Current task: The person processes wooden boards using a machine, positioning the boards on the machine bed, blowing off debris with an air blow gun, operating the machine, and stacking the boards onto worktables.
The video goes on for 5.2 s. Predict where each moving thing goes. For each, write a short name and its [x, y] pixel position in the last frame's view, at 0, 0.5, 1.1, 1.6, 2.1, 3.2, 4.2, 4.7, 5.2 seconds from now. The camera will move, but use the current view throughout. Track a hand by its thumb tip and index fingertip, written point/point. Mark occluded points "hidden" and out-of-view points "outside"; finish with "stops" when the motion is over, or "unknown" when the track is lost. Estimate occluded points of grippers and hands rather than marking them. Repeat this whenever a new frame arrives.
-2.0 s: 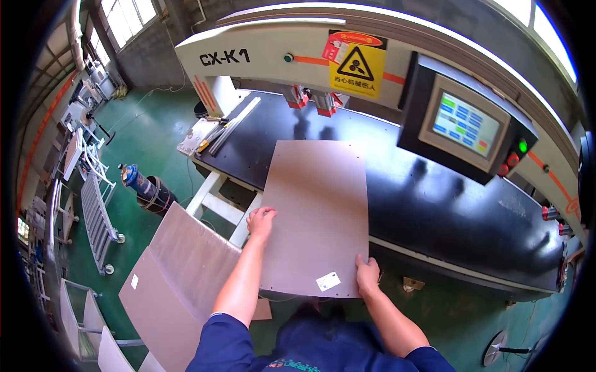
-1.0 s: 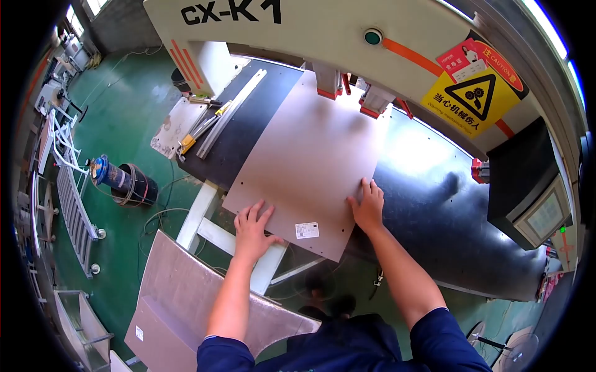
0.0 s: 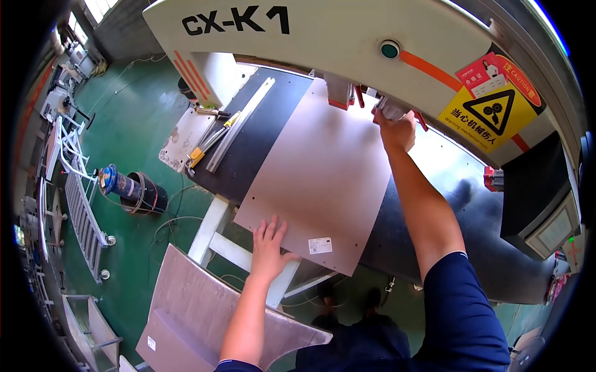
mauve wooden board with white label: [175, 347] [175, 347] [175, 347] [175, 347] [175, 347] [175, 347] [200, 356] [227, 359] [256, 360]
left hand: [295, 257]/[285, 224] [291, 255]/[281, 224] [266, 235]/[243, 217] [318, 128]/[288, 110] [334, 86]/[318, 76] [319, 263]/[291, 252] outside unknown
right hand: [379, 113]/[402, 110] [373, 111]/[405, 110] [369, 186]/[387, 170] [380, 220]/[389, 202] [382, 218]/[389, 201] [378, 219]/[383, 205] outside unknown

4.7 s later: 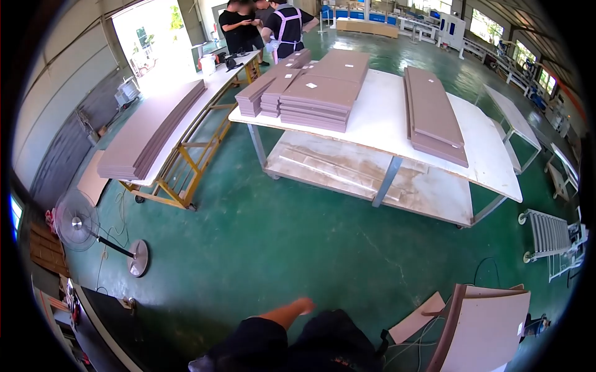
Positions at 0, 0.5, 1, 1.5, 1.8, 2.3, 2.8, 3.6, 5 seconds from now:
mauve wooden board with white label: [474, 349] [458, 367] outside outside outside hidden hidden hidden hidden

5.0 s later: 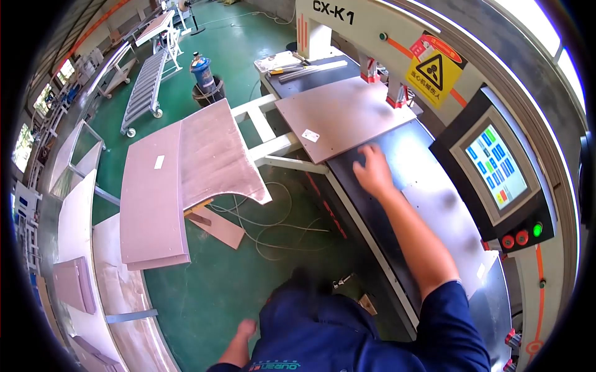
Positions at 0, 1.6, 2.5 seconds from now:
left hand: [255, 324]/[254, 326] [271, 339]/[274, 340] outside
right hand: [359, 163]/[363, 151] [275, 249]/[273, 242] [270, 301]/[271, 301]

